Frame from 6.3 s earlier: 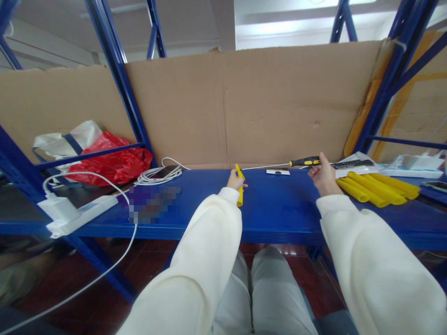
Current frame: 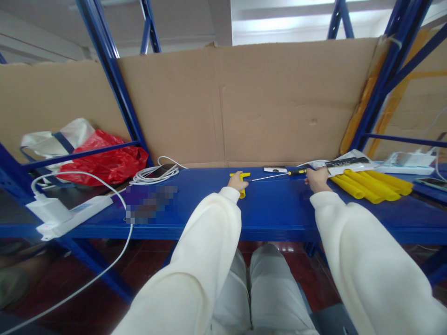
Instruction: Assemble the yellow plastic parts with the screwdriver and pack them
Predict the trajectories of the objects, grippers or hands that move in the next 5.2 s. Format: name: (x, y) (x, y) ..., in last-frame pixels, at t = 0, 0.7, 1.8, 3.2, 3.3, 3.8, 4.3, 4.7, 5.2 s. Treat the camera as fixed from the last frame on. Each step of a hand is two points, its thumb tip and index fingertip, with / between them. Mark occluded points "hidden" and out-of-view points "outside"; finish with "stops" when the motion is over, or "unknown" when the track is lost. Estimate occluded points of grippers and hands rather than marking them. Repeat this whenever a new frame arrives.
yellow plastic T-shaped scraper: (242, 183) (243, 182) (243, 184) (232, 168) (236, 170) (261, 188) (267, 188) (269, 191) (265, 187)
black and white card sleeve: (275, 169) (275, 169) (272, 162) (250, 172) (250, 173) (253, 170) (253, 168) (252, 174) (248, 175)
left hand: (245, 186)/(244, 172) (244, 182)/(245, 170) (246, 179)/(238, 176) (238, 164)/(232, 165) (244, 166)/(238, 166) (253, 174)/(251, 173) (242, 156)/(247, 166) (250, 173)/(248, 170) (244, 174)/(239, 166)
right hand: (303, 170)/(309, 167) (282, 169)/(283, 167) (277, 160)/(283, 153) (257, 171)/(262, 172) (255, 171)/(263, 172) (257, 170)/(265, 172) (258, 169)/(266, 170) (258, 173)/(264, 173) (257, 178)/(263, 173)

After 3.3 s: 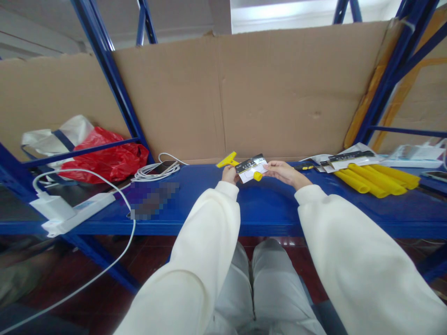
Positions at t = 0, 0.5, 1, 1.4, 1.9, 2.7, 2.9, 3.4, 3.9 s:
yellow plastic T-shaped scraper: (237, 166) (263, 183) (269, 183) (271, 186) (267, 182) (270, 184) (270, 182) (263, 176) (262, 175)
left hand: (245, 161)/(240, 162) (255, 169)/(253, 168) (243, 151)/(249, 161) (251, 168)/(250, 166) (246, 169)/(240, 161) (244, 174)/(244, 164) (244, 173)/(243, 165) (243, 168)/(240, 163) (240, 167)/(237, 161)
right hand: (257, 167)/(265, 168) (259, 166)/(267, 167) (260, 164)/(268, 165) (260, 168)/(265, 168) (259, 173)/(265, 168) (256, 183)/(253, 174) (257, 182)/(254, 174) (254, 180)/(252, 178) (258, 179)/(250, 176)

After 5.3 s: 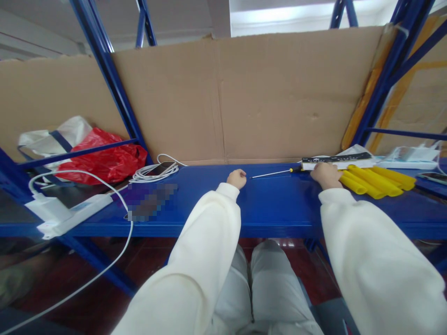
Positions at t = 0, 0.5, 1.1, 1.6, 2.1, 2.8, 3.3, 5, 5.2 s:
yellow plastic T-shaped scraper: hidden (336, 174) (333, 174) (321, 170) (289, 161) (261, 168) (263, 168) (244, 169) (242, 169)
black and white card sleeve: hidden (315, 163) (314, 163) (314, 162) (281, 152) (252, 157) (253, 158) (246, 166) (244, 166)
left hand: (242, 179)/(247, 176) (247, 184)/(253, 183) (246, 183)/(253, 183) (246, 182)/(253, 182) (255, 175)/(253, 166) (240, 164)/(239, 161) (249, 165)/(247, 163) (234, 156)/(236, 160) (226, 160)/(232, 161)

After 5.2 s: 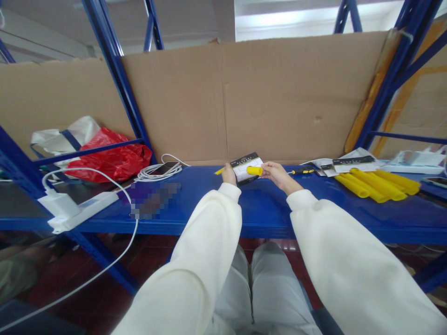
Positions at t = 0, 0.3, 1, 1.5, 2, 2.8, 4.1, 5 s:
yellow plastic T-shaped scraper: (244, 170) (233, 169) (238, 177) (243, 180) (245, 182) (244, 183) stops
black and white card sleeve: (247, 167) (252, 168) (268, 163) (281, 163) (286, 166) stops
left hand: (229, 161)/(234, 162) (231, 164)/(229, 162) (235, 169)/(224, 164) (242, 172)/(232, 167) (244, 174)/(235, 168) (248, 176)/(245, 170) (245, 179)/(243, 174) (245, 179)/(248, 176)
right hand: (256, 166)/(262, 167) (259, 162)/(266, 164) (277, 161)/(282, 158) (288, 163)/(284, 161) (280, 168)/(278, 170) (299, 170)/(297, 164) (301, 173)/(299, 164) (304, 168)/(302, 163)

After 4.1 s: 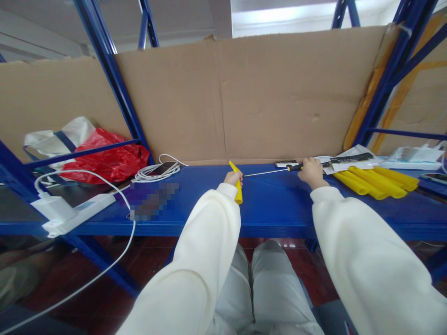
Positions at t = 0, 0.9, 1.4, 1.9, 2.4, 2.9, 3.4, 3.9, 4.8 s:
left hand: (244, 178)/(242, 173) (244, 178)/(247, 175) (242, 179)/(244, 177) (242, 179)/(246, 178) (242, 179)/(246, 178) (242, 181)/(246, 180) (239, 181)/(242, 181) (237, 183)/(240, 182) (239, 186)/(240, 183)
right hand: (299, 171)/(298, 163) (302, 166)/(301, 161) (302, 165)/(299, 161) (301, 166)/(299, 161) (302, 167)/(300, 162) (306, 165)/(305, 160) (297, 170)/(296, 164) (293, 172)/(292, 166) (296, 174)/(295, 169)

